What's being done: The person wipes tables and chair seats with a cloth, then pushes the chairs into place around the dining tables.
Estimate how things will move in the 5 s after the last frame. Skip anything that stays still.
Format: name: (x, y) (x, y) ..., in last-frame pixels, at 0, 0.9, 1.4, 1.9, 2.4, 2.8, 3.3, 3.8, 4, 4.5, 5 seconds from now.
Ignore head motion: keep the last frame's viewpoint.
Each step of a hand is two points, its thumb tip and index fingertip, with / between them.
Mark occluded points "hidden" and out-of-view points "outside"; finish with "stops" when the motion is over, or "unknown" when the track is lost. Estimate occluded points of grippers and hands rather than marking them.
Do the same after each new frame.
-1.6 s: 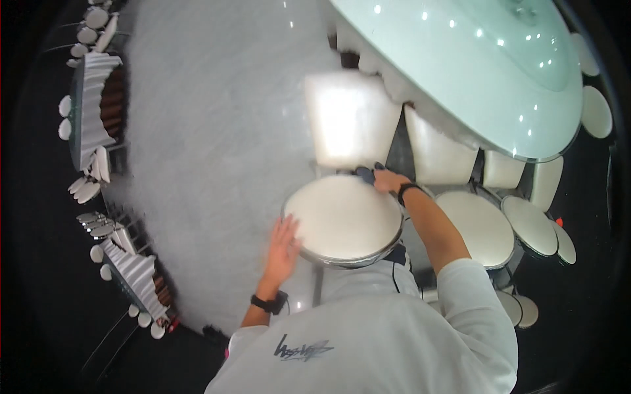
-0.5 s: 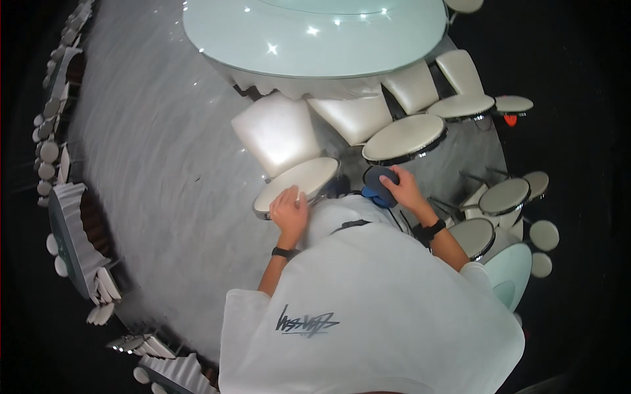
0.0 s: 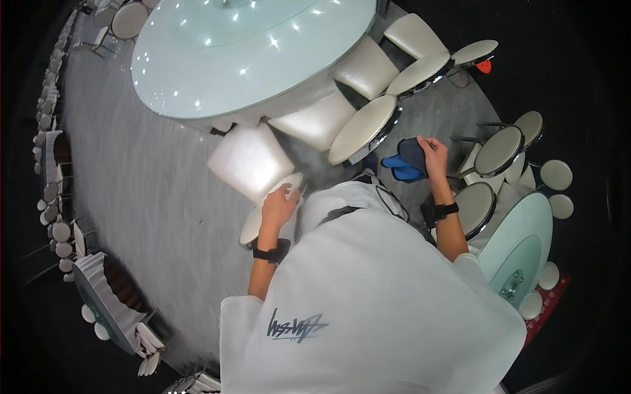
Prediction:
blue and grey cloth: (406, 161) (476, 121) (508, 106) (487, 76) (485, 75) (480, 60) (467, 46) (468, 45) (466, 46) (475, 48) (473, 51)
white round-backed chair: (418, 40) (418, 40) (418, 40) (422, 46) (424, 46) (417, 35) (407, 25) (407, 25) (406, 27) stops
left hand: (295, 191)/(289, 188) (413, 129)/(402, 124) (481, 73)/(480, 60) (477, 72)/(471, 57) (482, 71)/(477, 56) (474, 57)/(469, 42) (461, 39)/(456, 27) (437, 75)/(421, 53) (429, 100)/(410, 83) (426, 87)/(418, 79) (433, 81)/(426, 77)
right hand: (418, 137)/(417, 145) (475, 121)/(477, 124) (508, 92)/(508, 91) (483, 55)/(478, 58) (477, 57)/(471, 60) (472, 42)/(468, 46) (459, 27)/(453, 31) (459, 28)/(457, 31) (459, 29)/(457, 31) (467, 27)/(463, 31) (469, 29)/(465, 33)

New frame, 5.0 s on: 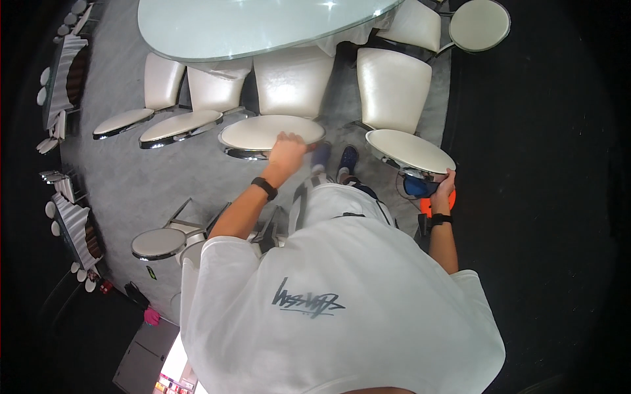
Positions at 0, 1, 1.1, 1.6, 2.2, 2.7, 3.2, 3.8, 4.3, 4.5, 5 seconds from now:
blue and grey cloth: (419, 185) (414, 182) (413, 183) (316, 184) (216, 154) (225, 147) (244, 165) (256, 164) (218, 178) (174, 175) (152, 140)
white round-backed chair: (216, 90) (216, 90) (216, 90) (205, 95) (210, 89) (216, 91) (235, 97) (234, 97) (226, 96) stops
white round-backed chair: (293, 88) (320, 90) (318, 89) stops
left hand: (297, 152)/(294, 142) (351, 161)/(342, 147) (353, 161)/(347, 148) (201, 122)/(194, 115) (160, 127)/(157, 128) (160, 135)/(158, 133) (175, 146)/(171, 137) (188, 145)/(185, 139) (146, 143)/(151, 139) (122, 131)/(125, 133) (116, 122)/(122, 124)
right hand: (448, 166)/(443, 164) (450, 169)/(439, 163) (450, 175)/(437, 166) (310, 192)/(313, 196) (214, 120)/(211, 141) (225, 120)/(224, 124) (247, 136)/(246, 140) (263, 133)/(259, 138) (228, 145)/(223, 154) (166, 147)/(172, 166) (143, 114)/(147, 131)

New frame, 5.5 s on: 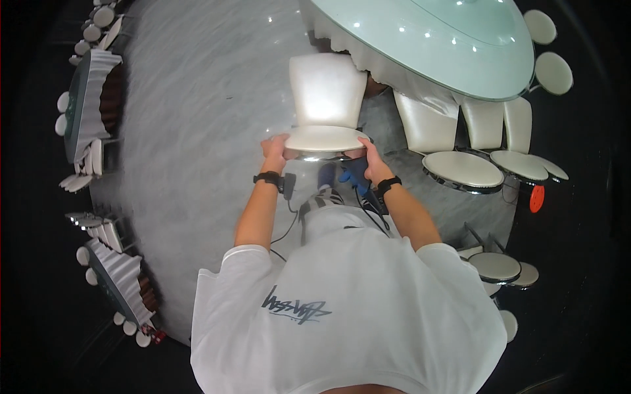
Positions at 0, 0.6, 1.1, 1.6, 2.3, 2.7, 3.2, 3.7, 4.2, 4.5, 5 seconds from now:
blue and grey cloth: (355, 172) (354, 200) (380, 193) (383, 190) (389, 187) (444, 206) (435, 200) (432, 194) (356, 201) (252, 191) (211, 169)
white round-backed chair: (327, 98) (338, 116) (350, 116) (350, 112) (347, 106) (347, 106) (345, 108) (350, 106) stops
left hand: (286, 134)/(286, 135) (291, 161)/(287, 161) (311, 161)/(309, 159) (311, 157)/(305, 156) (309, 145)/(299, 143) (300, 144)/(303, 144) (293, 145)/(294, 144) (306, 140)/(309, 139) (314, 184)/(312, 168) (258, 189)/(250, 171) (204, 161)/(200, 167)
right hand: (358, 139)/(352, 146) (368, 167)/(361, 166) (385, 163)/(379, 163) (389, 160)/(382, 160) (407, 162)/(394, 171) (452, 187)/(452, 190) (451, 175)/(449, 179) (451, 170)/(447, 174) (349, 188)/(346, 179) (252, 195)/(237, 190) (218, 152)/(207, 151)

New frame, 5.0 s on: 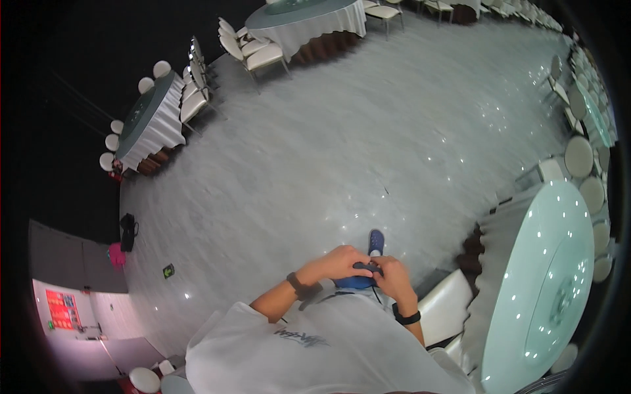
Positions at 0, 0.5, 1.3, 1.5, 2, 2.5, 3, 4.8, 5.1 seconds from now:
blue and grey cloth: (361, 276) (344, 177) (319, 99) (302, 96) (256, 79) (248, 65) (259, 60) (280, 87) (280, 89)
left hand: (371, 273)/(358, 265) (332, 148)/(321, 156) (294, 72)/(286, 72) (278, 69)/(274, 68) (240, 61)/(236, 65) (220, 56)/(218, 53) (232, 51)/(230, 49) (266, 96)/(268, 97) (273, 97)/(277, 97)
right hand: (378, 271)/(373, 258) (344, 166)/(344, 148) (320, 77)/(313, 70) (301, 65)/(298, 64) (254, 52)/(254, 52) (263, 39)/(257, 39) (272, 37)/(271, 37) (282, 75)/(282, 72) (282, 116)/(286, 119)

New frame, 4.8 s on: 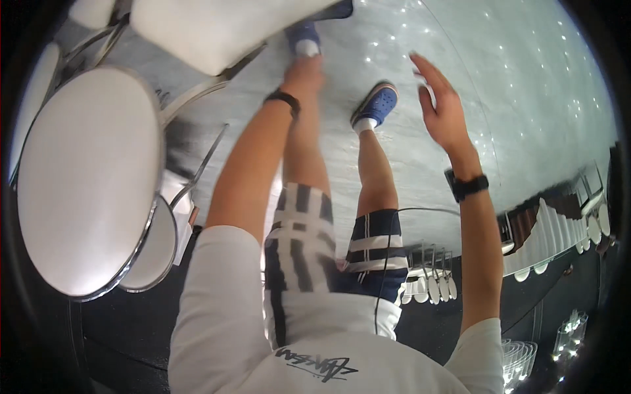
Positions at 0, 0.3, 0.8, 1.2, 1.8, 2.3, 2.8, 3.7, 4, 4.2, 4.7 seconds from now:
blue and grey cloth: (333, 10) (329, 8) (344, 43) (365, 106) (310, 18) outside outside outside outside outside (212, 32)
left hand: (319, 72)/(319, 65) (314, 37)/(319, 20) (319, 53)/(325, 43) (357, 149)/(370, 119) (269, 84)/(272, 54) (246, 10)/outside outside outside outside outside/(166, 1) (248, 53)/(215, 63)
right hand: (425, 91)/(410, 59) (438, 225)/(440, 214) (416, 192)/(418, 179) (391, 158)/(403, 116) (383, 67)/(359, 52) outside outside outside outside outside (266, 54)/(235, 54)

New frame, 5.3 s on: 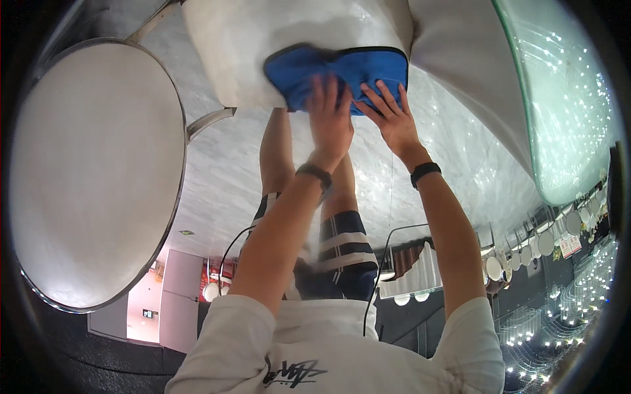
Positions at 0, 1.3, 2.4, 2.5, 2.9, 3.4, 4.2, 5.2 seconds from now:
blue and grey cloth: (338, 79) (266, 29) (355, 90) (374, 95) (355, 186) (101, 200) (201, 49) (49, 198)
left hand: (346, 106)/(345, 84) (257, 46)/(233, 21) (398, 120)/(375, 96) (409, 131)/(395, 108) (331, 199)/(323, 187) (45, 198)/(63, 170) (44, 210)/(68, 212) (39, 210)/(57, 179)
right hand: (375, 117)/(358, 101) (281, 63)/(258, 36) (373, 124)/(376, 100) (389, 130)/(389, 112) (353, 180)/(355, 157) (138, 246)/(102, 218) (189, 47)/(216, 24) (90, 241)/(53, 222)

